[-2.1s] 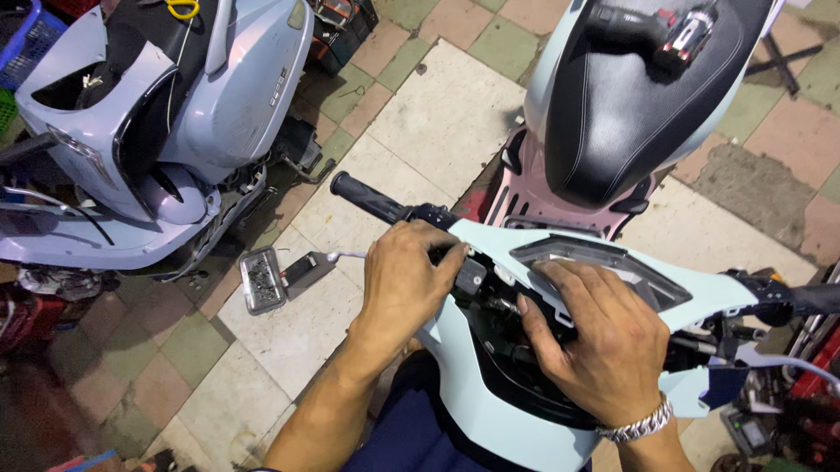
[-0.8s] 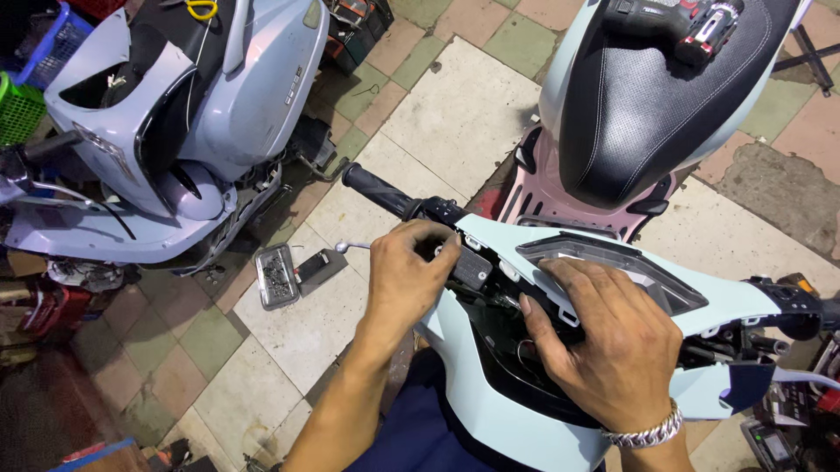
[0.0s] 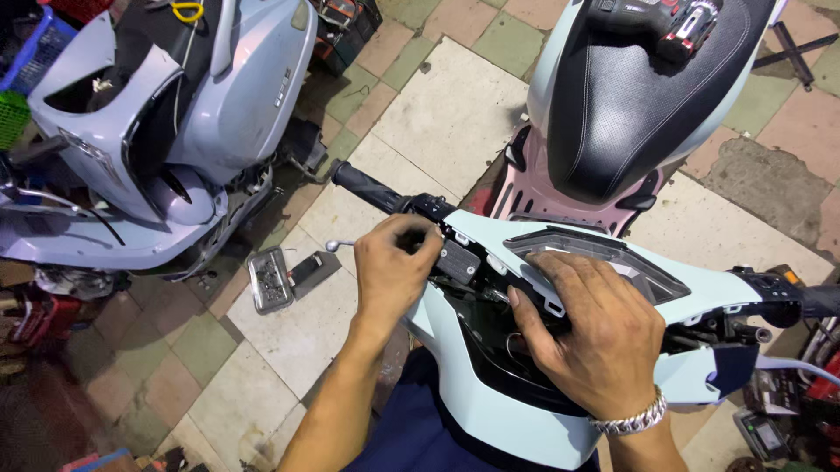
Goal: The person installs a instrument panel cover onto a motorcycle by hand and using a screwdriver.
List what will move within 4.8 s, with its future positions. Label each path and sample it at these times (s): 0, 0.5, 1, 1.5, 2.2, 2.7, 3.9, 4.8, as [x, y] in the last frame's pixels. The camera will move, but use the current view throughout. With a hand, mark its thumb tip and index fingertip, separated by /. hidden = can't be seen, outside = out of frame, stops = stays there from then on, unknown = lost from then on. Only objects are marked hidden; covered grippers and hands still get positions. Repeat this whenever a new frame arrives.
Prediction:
small metal clip: hidden [511, 303] [512, 296] [520, 294] [493, 257] [496, 266] [488, 270] [495, 269]
left hand: [436, 231]/[430, 227] [511, 318]/[512, 302] [502, 307]/[508, 294] [509, 305]/[514, 294] [484, 266]/[480, 242] [495, 263]/[487, 258] [474, 272]/[473, 260] [479, 284]/[485, 260]
right hand: [513, 291]/[539, 259] [523, 313]/[525, 296] [526, 310]/[538, 293] [531, 299]/[544, 285] [574, 284]/[588, 272] [570, 289]/[586, 278] stops

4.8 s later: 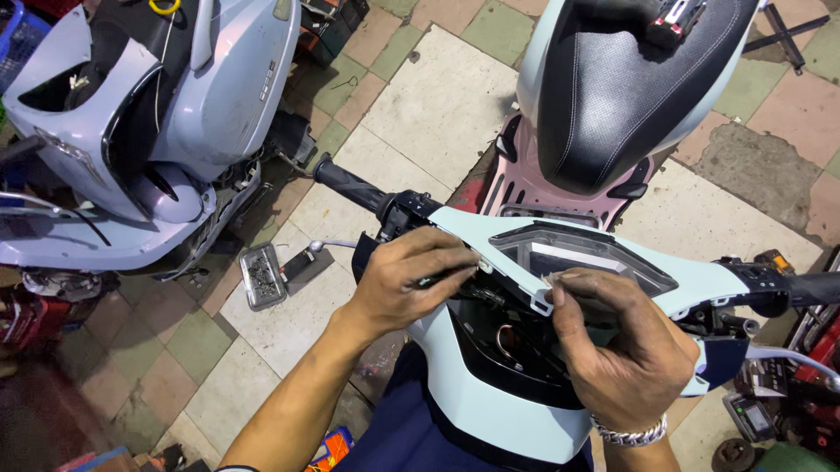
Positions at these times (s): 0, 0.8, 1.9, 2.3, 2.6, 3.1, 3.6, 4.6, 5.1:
light blue front handlebar cover with black visor: [501, 412] [501, 412] [501, 412] [501, 412] [501, 412] [524, 409] [532, 404] [488, 349] [457, 344]
scooter handlebar with instrument panel: [580, 258] [580, 258] [580, 258] [580, 258] [580, 258] [580, 258] [580, 258] [558, 263] [546, 259]
small metal clip: [550, 279] [519, 301] hidden hidden hidden hidden hidden hidden hidden
left hand: [467, 280]/[472, 255] [500, 321]/[503, 298] [330, 319]/[327, 307] [292, 311]/[301, 340] [413, 380]/[415, 341] [442, 390]/[465, 349] [434, 327]/[460, 315] [421, 232]/[458, 229] [404, 232]/[455, 236]
right hand: [558, 287]/[576, 276] [537, 305]/[552, 285] [441, 412]/[438, 370] [577, 419]/[570, 401] [657, 426]/[646, 423] [650, 441]/[596, 382] [725, 403]/[673, 328] [653, 445]/[632, 387] [639, 446]/[612, 391]

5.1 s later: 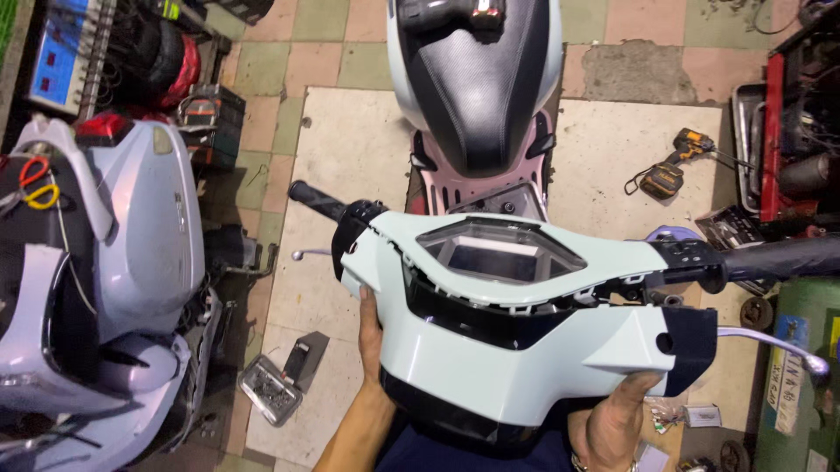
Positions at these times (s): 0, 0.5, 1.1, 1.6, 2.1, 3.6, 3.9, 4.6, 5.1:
light blue front handlebar cover with black visor: [459, 367] [484, 360] [492, 343] [512, 354] [525, 381] [592, 382] [603, 383] [663, 326] [638, 324]
scooter handlebar with instrument panel: [499, 253] [507, 251] [493, 252] [510, 258] [521, 285] [514, 299] [564, 273] [565, 252] [554, 242]
left hand: [366, 289]/[415, 270] [373, 287]/[414, 267] [367, 316]/[404, 282] [358, 321]/[382, 292] [343, 326]/[364, 298] [369, 377]/[402, 334] [404, 301]/[443, 293] [426, 388]/[459, 344] [408, 379]/[445, 347]
right hand: [659, 374]/[617, 337] [673, 359]/[631, 326] [682, 318]/[647, 285] [527, 321]/[561, 246] [386, 350]/[357, 255] [452, 417]/[434, 332] [464, 429]/[487, 414] [477, 433]/[509, 407] [468, 417]/[464, 403]

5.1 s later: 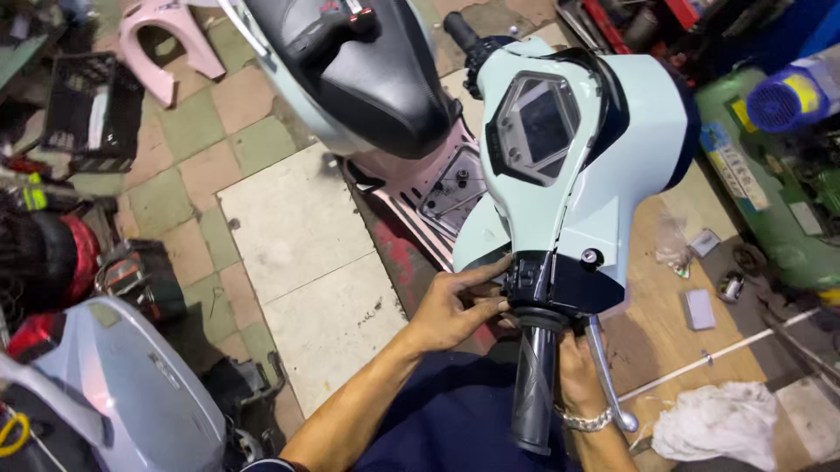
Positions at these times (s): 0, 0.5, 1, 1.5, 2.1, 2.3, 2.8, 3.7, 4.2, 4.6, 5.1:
light blue front handlebar cover with black visor: [637, 138] [640, 141] [643, 144] [641, 131] [652, 142] [645, 139] [639, 149] [631, 122] [644, 132] [651, 129] [654, 136]
left hand: [501, 305]/[511, 259] [522, 293]/[531, 261] [534, 294]/[538, 261] [559, 286]/[544, 244] [578, 280]/[510, 197] [577, 273]/[500, 194] [568, 94]/[581, 64] [544, 64]/[524, 24] [518, 274]/[528, 266] [530, 278]/[539, 262] [542, 279]/[534, 264]
right hand: [559, 321]/[547, 315] [629, 248]/[642, 232] [588, 252]/[652, 200] [572, 276]/[644, 208] [600, 112]/[645, 61] [597, 112]/[635, 60] [605, 107]/[633, 56] [593, 151]/[676, 80] [576, 275]/[607, 217] [577, 283]/[633, 228] [580, 302]/[642, 223]

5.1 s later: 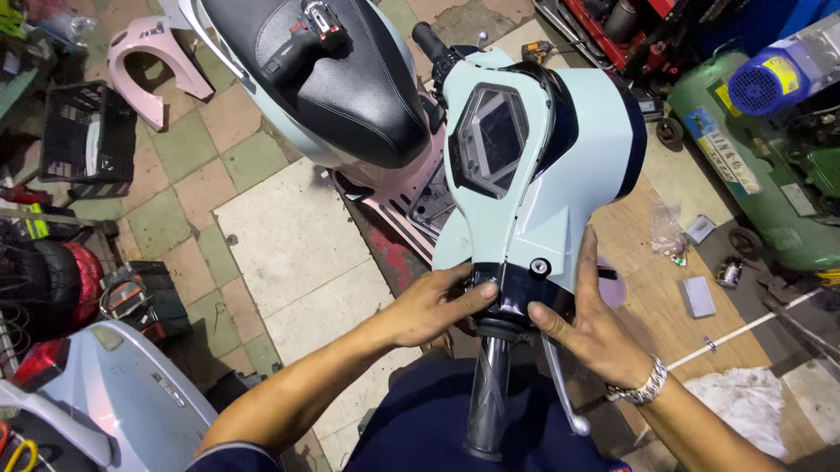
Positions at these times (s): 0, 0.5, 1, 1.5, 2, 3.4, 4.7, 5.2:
light blue front handlebar cover with black visor: [593, 144] [564, 171] [522, 219] [522, 219] [483, 234] [456, 215] [430, 255] [433, 256]
scooter handlebar with instrument panel: [490, 139] [472, 134] [474, 148] [441, 155] [420, 145] [425, 142] [430, 163] [432, 174]
left hand: [492, 292]/[493, 272] [430, 275]/[433, 232] [357, 238]/[379, 194] [405, 195]/[403, 163] [453, 223]/[428, 188] [455, 190]/[433, 168] [577, 171]/[546, 153] [561, 212]/[528, 154]
right hand: [534, 310]/[595, 227] [419, 324]/[517, 255] [535, 251]/[583, 222] [489, 274]/[509, 252] [519, 182]/[498, 152] [440, 145]/[422, 134] [600, 186]/[612, 214] [600, 168]/[609, 206]

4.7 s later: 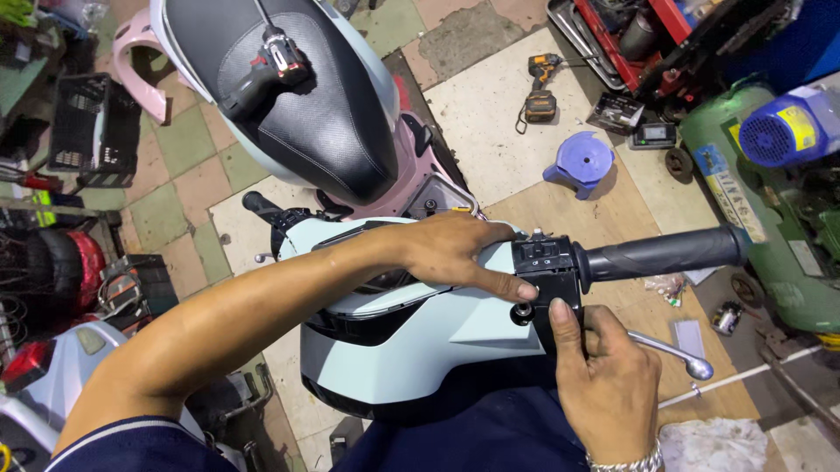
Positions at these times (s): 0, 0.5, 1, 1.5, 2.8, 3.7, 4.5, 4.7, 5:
light blue front handlebar cover with black visor: [374, 361] [373, 369] [374, 369] [365, 366] [371, 373] [440, 320] [451, 346] [441, 339] [472, 289]
scooter handlebar with instrument panel: [374, 269] [371, 287] [379, 249] [366, 271] [379, 277] [380, 254] [383, 277] [377, 264] [380, 248]
left hand: [523, 302]/[509, 245] [499, 351]/[487, 251] [504, 353]/[489, 254] [473, 297]/[493, 256] [546, 260]/[554, 233] [444, 189]/[437, 183] [450, 194]/[456, 217] [450, 180]/[440, 186] [512, 296]/[472, 211]
right hand: [555, 307]/[570, 331] [555, 290]/[566, 325] [501, 349]/[511, 321] [498, 351]/[520, 318] [577, 307]/[571, 275] [492, 205]/[495, 182] [508, 223]/[487, 223] [514, 207]/[490, 210] [507, 224]/[491, 223]

